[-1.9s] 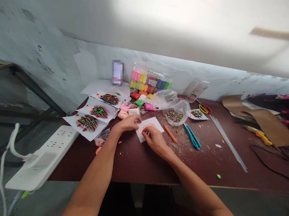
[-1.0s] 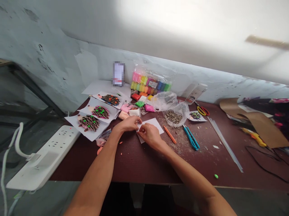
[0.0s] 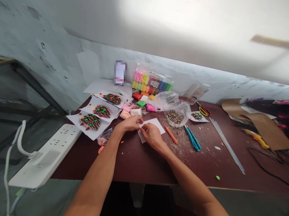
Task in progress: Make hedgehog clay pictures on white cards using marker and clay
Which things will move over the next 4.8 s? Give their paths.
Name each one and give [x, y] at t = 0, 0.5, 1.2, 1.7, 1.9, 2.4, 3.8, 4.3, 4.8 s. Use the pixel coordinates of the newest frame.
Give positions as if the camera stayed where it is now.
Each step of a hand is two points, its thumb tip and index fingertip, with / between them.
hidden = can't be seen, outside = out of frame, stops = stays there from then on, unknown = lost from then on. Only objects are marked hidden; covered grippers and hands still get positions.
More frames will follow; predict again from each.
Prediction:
right hand: [141, 128]/[141, 131] [145, 136]/[140, 135] [143, 136]/[139, 135] [142, 137]/[140, 135] [144, 136]/[139, 133] [143, 137]/[139, 135] [149, 133]/[145, 132] [145, 134]/[140, 132] [147, 132]/[142, 130]

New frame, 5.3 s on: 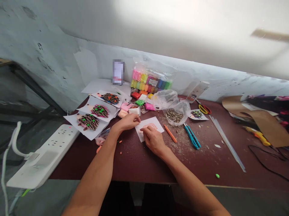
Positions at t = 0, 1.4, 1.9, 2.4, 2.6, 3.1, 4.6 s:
white card with peach clay hedgehog: [149, 129] [149, 130] [149, 123] stops
right hand: [144, 133]/[140, 132] [149, 131]/[145, 127] [152, 129]/[148, 125] [146, 138]/[144, 134] [143, 143]/[141, 136] [144, 143]/[143, 133] [143, 144]/[140, 133]

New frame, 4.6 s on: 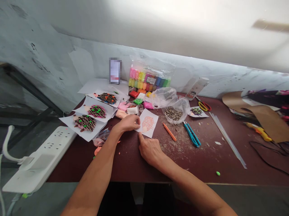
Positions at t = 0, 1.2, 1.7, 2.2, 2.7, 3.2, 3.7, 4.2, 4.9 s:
right hand: [142, 143]/[139, 133] [149, 136]/[143, 133] [149, 136]/[143, 133] [149, 135]/[144, 135] [150, 133]/[146, 133] [150, 135]/[144, 134] [150, 134]/[145, 132] [150, 135]/[144, 134] [146, 133]/[145, 135]

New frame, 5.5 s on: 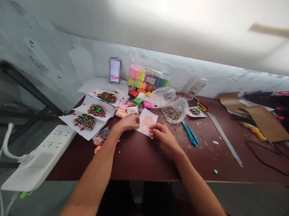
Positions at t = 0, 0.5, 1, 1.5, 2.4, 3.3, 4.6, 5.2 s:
right hand: [151, 130]/[150, 128] [151, 132]/[150, 133] [153, 128]/[152, 130] [151, 130]/[153, 132] [152, 131]/[147, 131] [156, 133]/[154, 135] [147, 137]/[143, 134] [148, 137]/[144, 131]

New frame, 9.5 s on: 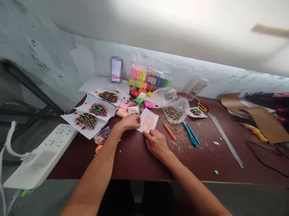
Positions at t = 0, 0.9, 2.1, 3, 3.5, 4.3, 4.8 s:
right hand: [147, 137]/[144, 135] [148, 137]/[145, 131] [146, 129]/[148, 133] [147, 129]/[148, 134] [144, 131]/[146, 135] [144, 131]/[146, 135] [149, 128]/[150, 133]

